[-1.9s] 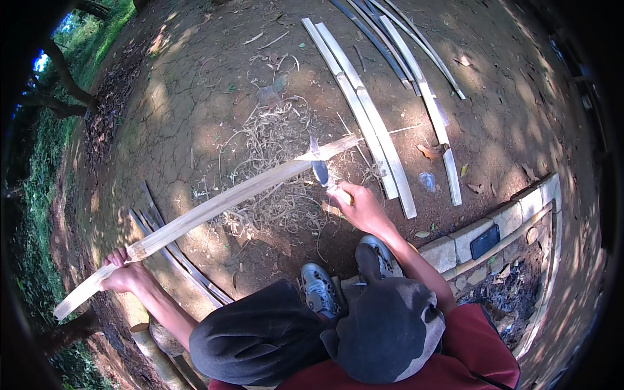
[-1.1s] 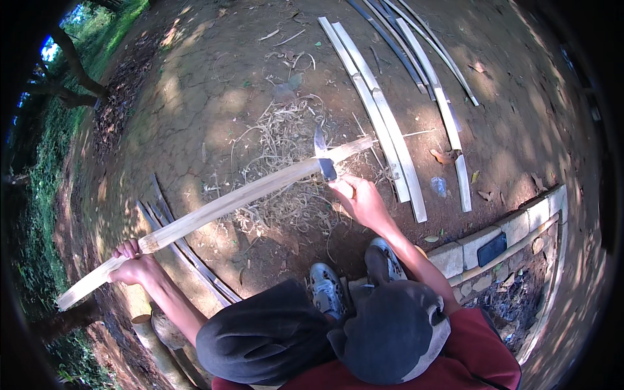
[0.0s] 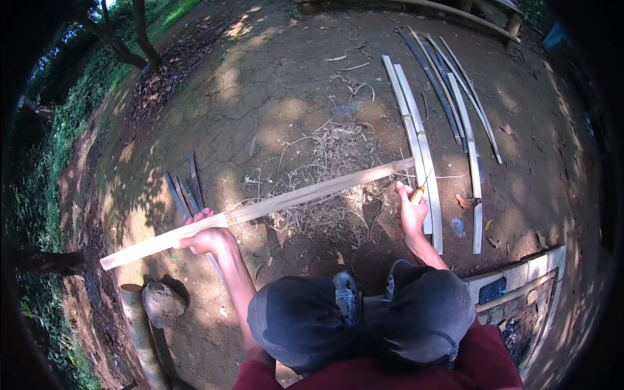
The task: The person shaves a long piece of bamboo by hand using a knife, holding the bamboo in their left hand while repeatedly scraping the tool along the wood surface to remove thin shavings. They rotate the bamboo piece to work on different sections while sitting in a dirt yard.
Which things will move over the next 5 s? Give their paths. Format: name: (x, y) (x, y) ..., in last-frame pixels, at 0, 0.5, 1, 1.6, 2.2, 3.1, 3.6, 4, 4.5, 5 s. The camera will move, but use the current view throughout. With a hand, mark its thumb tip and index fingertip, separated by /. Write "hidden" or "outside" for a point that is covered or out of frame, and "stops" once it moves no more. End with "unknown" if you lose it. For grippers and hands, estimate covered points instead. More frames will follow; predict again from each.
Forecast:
long pale bamboo strip: (265, 207) (309, 180) (346, 47) (137, 12) (95, 3) (170, 74) (239, 135) (258, 134) (244, 147) (281, 151)
knife with yellow handle: (422, 187) (426, 165) outside hidden hidden (283, 88) (234, 174) (250, 181) (261, 200) (257, 209)
left hand: (174, 248)/(191, 217) (210, 223)/(232, 202) (209, 167)/(239, 172) unknown
right hand: (398, 186)/(402, 190) (422, 144)/(421, 150) outside outside (114, 11)/(140, 0) (295, 129)/(308, 129) (272, 214)/(288, 196) (289, 208)/(306, 197) (296, 238)/(309, 218) (308, 252)/(316, 219)

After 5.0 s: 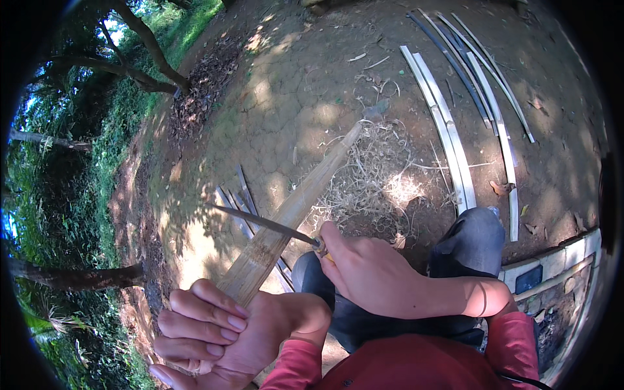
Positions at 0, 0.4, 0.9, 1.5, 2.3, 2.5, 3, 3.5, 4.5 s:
long pale bamboo strip: (286, 219) (302, 210) (330, 208) (308, 209) (313, 226) (314, 226) (310, 229) (325, 223) (305, 211)
knife with yellow handle: (291, 233) (301, 213) (342, 183) (298, 221) (288, 243) (288, 235) (286, 243) (291, 233) (316, 199)
left hand: (155, 372)/(206, 356) (161, 380)/(215, 354) outside/(231, 356) outside/(216, 360) outside/(226, 359) outside/(227, 357) outside/(215, 357) outside/(224, 366) (142, 370)/(204, 344)
right hand: (330, 261)/(335, 236) (338, 246)/(345, 225) (348, 216)/(356, 197) (331, 249)/(342, 231) (336, 258)/(344, 242) (339, 254)/(346, 238) (337, 252)/(343, 238) (344, 239)/(350, 225) (340, 228)/(346, 212)

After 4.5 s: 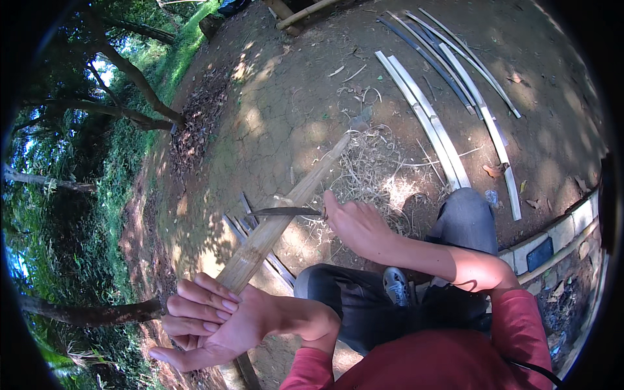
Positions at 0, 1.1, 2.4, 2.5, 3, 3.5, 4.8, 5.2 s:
long pale bamboo strip: (279, 218) (284, 211) (266, 216) (269, 216) (274, 214) (274, 217) (265, 221) (266, 218)
knife with yellow handle: (300, 212) (322, 187) (279, 222) (282, 221) (296, 208) (291, 208) (270, 233) (269, 229)
left hand: (152, 363)/(205, 338) (149, 346)/(202, 339) (160, 372)/(205, 345) (161, 368)/(205, 340) (168, 383)/(209, 343) (163, 373)/(206, 343) (156, 362)/(196, 341) (154, 363)/(193, 340)
right hand: (327, 235)/(330, 220) (341, 216)/(340, 200) (306, 242)/(311, 221) (306, 239)/(312, 223) (315, 224)/(322, 211) (318, 230)/(325, 215) (307, 246)/(309, 227) (300, 252)/(303, 232)

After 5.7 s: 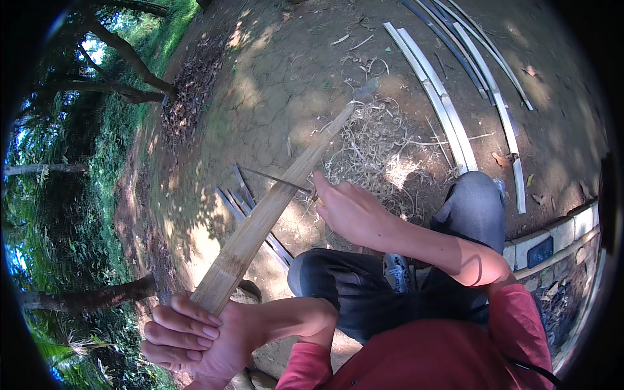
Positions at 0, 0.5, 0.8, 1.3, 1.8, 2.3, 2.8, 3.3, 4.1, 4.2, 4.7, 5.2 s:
long pale bamboo strip: (272, 205) (252, 220) (249, 223) (246, 217) (249, 213) (251, 212) (249, 214) (267, 203) (265, 208) (270, 208) (268, 216) (257, 220)
knife with yellow handle: (293, 186) (262, 229) (273, 215) (304, 178) (287, 192) (283, 205) (287, 189) (282, 208) (279, 226) (305, 179) (282, 227) (301, 185)
left hand: outside/(190, 363) (146, 387)/(182, 358) (143, 380)/(178, 355) (143, 379)/(179, 356) (139, 360)/(178, 352) (146, 367)/(155, 350) (135, 353)/(184, 356) (140, 368)/(192, 369) (139, 357)/(189, 364) (145, 366)/(197, 371) (144, 357)/(192, 364) (146, 348)/(190, 357)
right hand: (318, 213)/(323, 193) (313, 228)/(313, 209) (314, 218)/(314, 201) (327, 202)/(327, 186) (313, 217)/(313, 200) (317, 216)/(317, 197) (317, 211)/(316, 194) (325, 211)/(320, 192) (324, 227)/(322, 206) (332, 203)/(331, 184) (327, 228)/(324, 209) (331, 203)/(331, 187)

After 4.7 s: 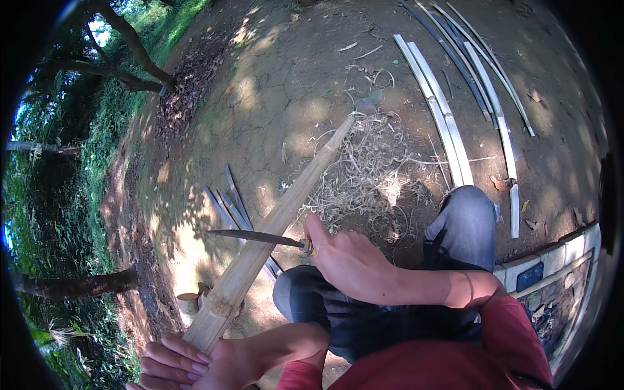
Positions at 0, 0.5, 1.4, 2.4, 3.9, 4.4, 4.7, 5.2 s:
long pale bamboo strip: (268, 233) (256, 237) (252, 232) (235, 240) (267, 250) (269, 249) (271, 250) (264, 242)
knife with yellow handle: (278, 240) (301, 196) (330, 145) (301, 199) (273, 254) (273, 253) (304, 201) (291, 207)
left hand: (129, 382)/outside (130, 372)/(178, 381) (143, 387)/(137, 371) (127, 382)/(175, 386) outside outside outside outside/(200, 382)
right hand: (325, 244)/(325, 224) (332, 217)/(333, 200) (342, 167)/(353, 154) (304, 223)/(317, 214) (332, 268)/(333, 250) (327, 268)/(326, 244) (332, 220)/(337, 205) (327, 227)/(330, 210)

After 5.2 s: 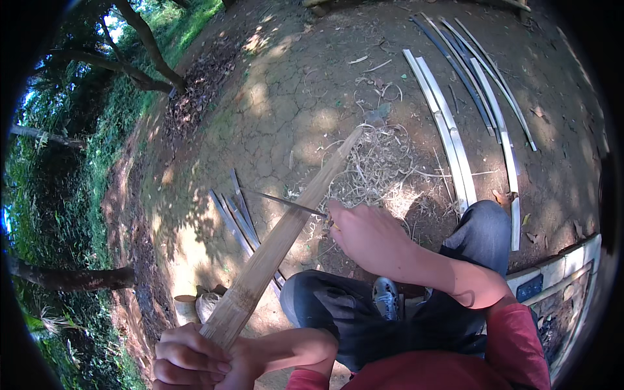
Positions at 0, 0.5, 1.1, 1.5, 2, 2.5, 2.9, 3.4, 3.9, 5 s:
long pale bamboo strip: (282, 237) (280, 234) (274, 228) (264, 239) (273, 234) (275, 230) (274, 234) (279, 233) (271, 226) (263, 232)
knife with yellow handle: (304, 209) (301, 210) (312, 196) (277, 233) (301, 206) (319, 192) (333, 182) (325, 187) (290, 221) (302, 205)
left hand: (169, 385)/(203, 376) outside/(152, 374) outside/(187, 384) (132, 379)/(188, 381) outside/(161, 377) outside/(188, 379) outside/(192, 381) outside (124, 363)/(175, 375) (126, 367)/(181, 374)
right hand: (338, 230)/(342, 214) (334, 229)/(338, 213) (335, 215)/(340, 204) (318, 254)/(322, 233) (332, 229)/(337, 216) (336, 206)/(343, 196) (349, 197)/(356, 189) (340, 207)/(348, 196) (322, 237)/(330, 215) (331, 222)/(339, 206)

